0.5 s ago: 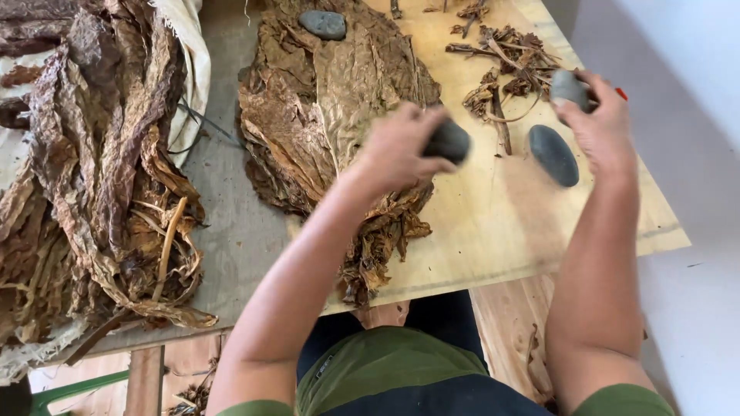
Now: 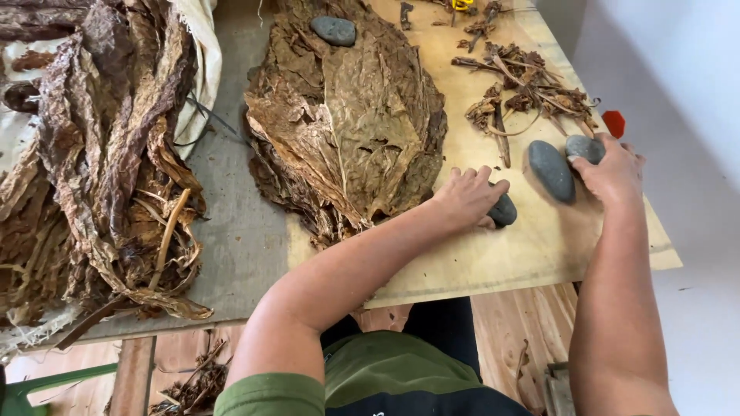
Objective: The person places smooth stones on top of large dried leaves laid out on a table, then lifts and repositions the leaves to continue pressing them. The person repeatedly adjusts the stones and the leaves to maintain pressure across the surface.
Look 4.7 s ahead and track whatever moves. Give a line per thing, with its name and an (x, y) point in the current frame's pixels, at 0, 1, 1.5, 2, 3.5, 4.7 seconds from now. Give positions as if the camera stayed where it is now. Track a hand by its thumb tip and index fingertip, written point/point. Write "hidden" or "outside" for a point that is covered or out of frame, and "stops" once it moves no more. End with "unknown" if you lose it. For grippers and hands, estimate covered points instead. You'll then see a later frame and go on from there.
large blue-gray stone: (333, 30) (312, 16) (330, 2) (467, 86) (503, 149) (498, 164)
left hand: (492, 231)/(502, 185) (357, 184)/(356, 157) (355, 182)/(357, 156) (293, 216)/(333, 172) (330, 263)/(370, 193) (336, 270)/(366, 197)
right hand: (575, 158)/(594, 137) (330, 36)/(333, 6) (344, 13)/(356, 12) (475, 101)/(499, 78) (506, 181)/(521, 139) (406, 268)/(379, 192)

